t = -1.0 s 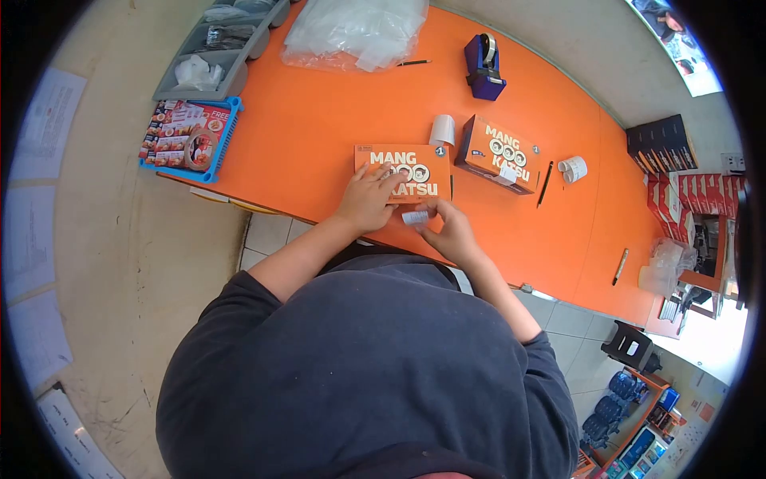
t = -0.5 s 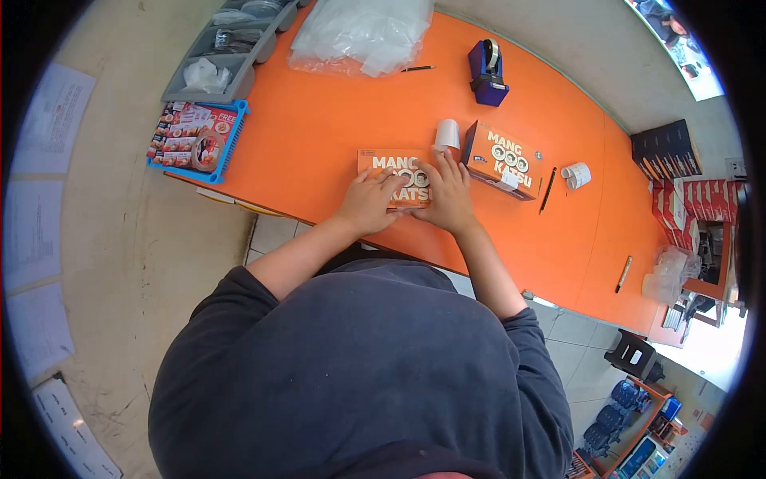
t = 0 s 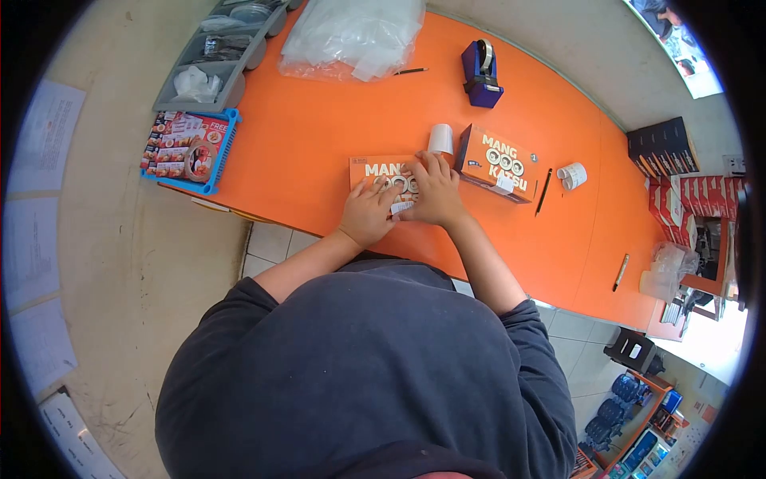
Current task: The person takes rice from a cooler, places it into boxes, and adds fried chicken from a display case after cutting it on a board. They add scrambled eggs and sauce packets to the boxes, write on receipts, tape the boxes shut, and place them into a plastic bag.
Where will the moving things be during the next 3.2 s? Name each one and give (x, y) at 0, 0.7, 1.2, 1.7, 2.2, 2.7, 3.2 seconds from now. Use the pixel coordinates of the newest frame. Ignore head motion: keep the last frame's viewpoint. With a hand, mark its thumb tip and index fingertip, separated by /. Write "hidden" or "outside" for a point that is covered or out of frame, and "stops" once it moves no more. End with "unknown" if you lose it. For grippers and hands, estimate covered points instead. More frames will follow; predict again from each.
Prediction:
orange Mang Katsu food box: (395, 184) (390, 181) (507, 153) stops
small taped paper receipt: (401, 208) (389, 199) hidden hidden hidden (512, 171) (512, 171)
clear plastic bag: hidden hidden hidden (355, 60) (358, 52) (355, 112) (372, 196)
left hand: (396, 214)/(398, 187) (344, 194)/(351, 179) (360, 124)/(369, 117) (325, 88)/(330, 81) (331, 37)/(344, 37) (342, 118)/(352, 117) (335, 197)/(347, 184)
right hand: (401, 217)/(408, 169) (398, 200)/(373, 154) (498, 162)/(500, 110) (349, 60)/(353, 50) (352, 37)/(351, 39) (349, 153)/(343, 143) (438, 156)/(432, 155)

